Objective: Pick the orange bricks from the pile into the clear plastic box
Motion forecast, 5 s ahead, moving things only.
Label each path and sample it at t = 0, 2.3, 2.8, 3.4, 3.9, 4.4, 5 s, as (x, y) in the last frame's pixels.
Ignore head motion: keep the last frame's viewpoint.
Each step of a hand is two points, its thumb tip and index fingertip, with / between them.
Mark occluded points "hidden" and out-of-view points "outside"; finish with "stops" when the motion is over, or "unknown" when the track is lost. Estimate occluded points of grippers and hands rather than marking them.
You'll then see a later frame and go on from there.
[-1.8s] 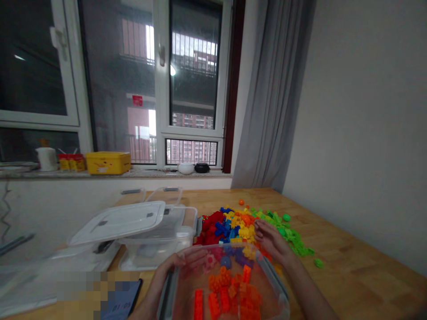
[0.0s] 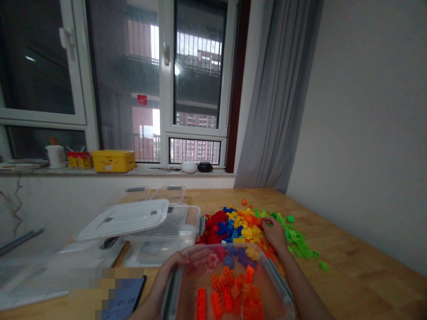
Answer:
small orange brick: hidden hidden hidden hidden (260, 224) (254, 240) (251, 270)

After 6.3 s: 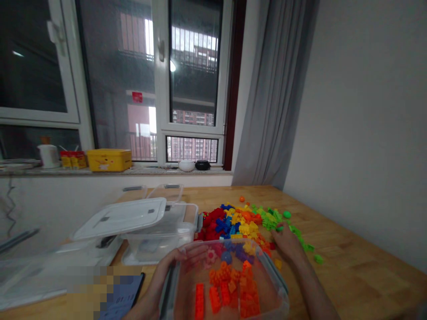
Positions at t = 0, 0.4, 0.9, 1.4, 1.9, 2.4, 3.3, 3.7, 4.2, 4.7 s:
small orange brick: hidden (252, 227) (250, 251) (245, 259) stops
right hand: (273, 229)/(275, 227) (257, 229)/(250, 227) (255, 248)/(245, 240) (267, 226)/(266, 227) (268, 238)/(266, 240) (267, 239)/(265, 240) (265, 238)/(263, 237) stops

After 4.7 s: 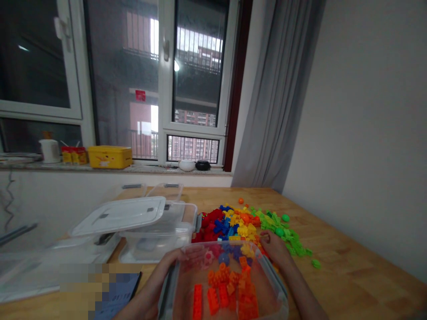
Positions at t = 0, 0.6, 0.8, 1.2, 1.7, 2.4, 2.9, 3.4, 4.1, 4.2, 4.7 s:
small orange brick: hidden hidden hidden (260, 224) (244, 253) (239, 270) stops
right hand: (263, 239)/(260, 236) (264, 238)/(261, 234) (264, 230)/(263, 227) (263, 221)/(263, 218) (246, 253)/(245, 249) (253, 236)/(250, 238) (248, 214)/(247, 211) (246, 222)/(246, 212) stops

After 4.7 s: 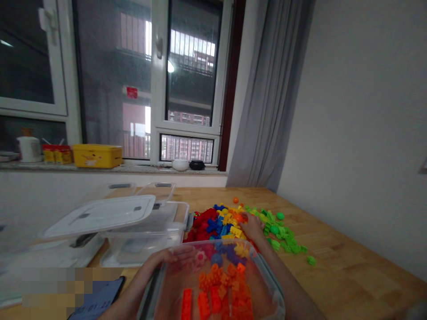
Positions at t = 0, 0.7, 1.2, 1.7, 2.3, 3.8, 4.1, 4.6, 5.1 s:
orange plastic egg: (240, 218) (237, 215) (238, 217) (238, 216) (239, 215) (232, 252) (226, 282) stops
right hand: (241, 222)/(242, 214) (242, 220)/(242, 215) (236, 219)/(235, 213) (234, 220)/(231, 218) (239, 216)/(237, 210) (242, 255)/(228, 241) (252, 205)/(249, 203) (253, 222)/(249, 219) (252, 223)/(250, 222)

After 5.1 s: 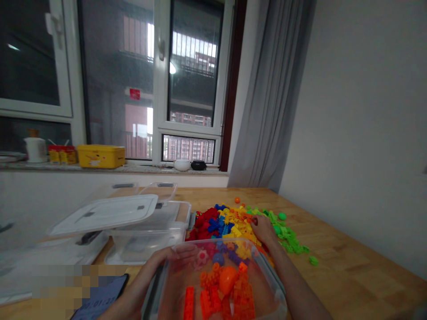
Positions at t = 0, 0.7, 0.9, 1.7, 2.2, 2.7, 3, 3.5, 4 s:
bunch of orange bricks: (253, 220) (248, 209) (243, 210) (234, 246) (236, 249) (225, 268) stops
right hand: (253, 222)/(252, 221) (250, 209)/(250, 209) (250, 207)/(247, 207) (241, 240)/(237, 238) (241, 246)/(235, 243) (250, 211)/(250, 214) (253, 219)/(255, 218) (256, 222)/(256, 218) (259, 213)/(258, 211)

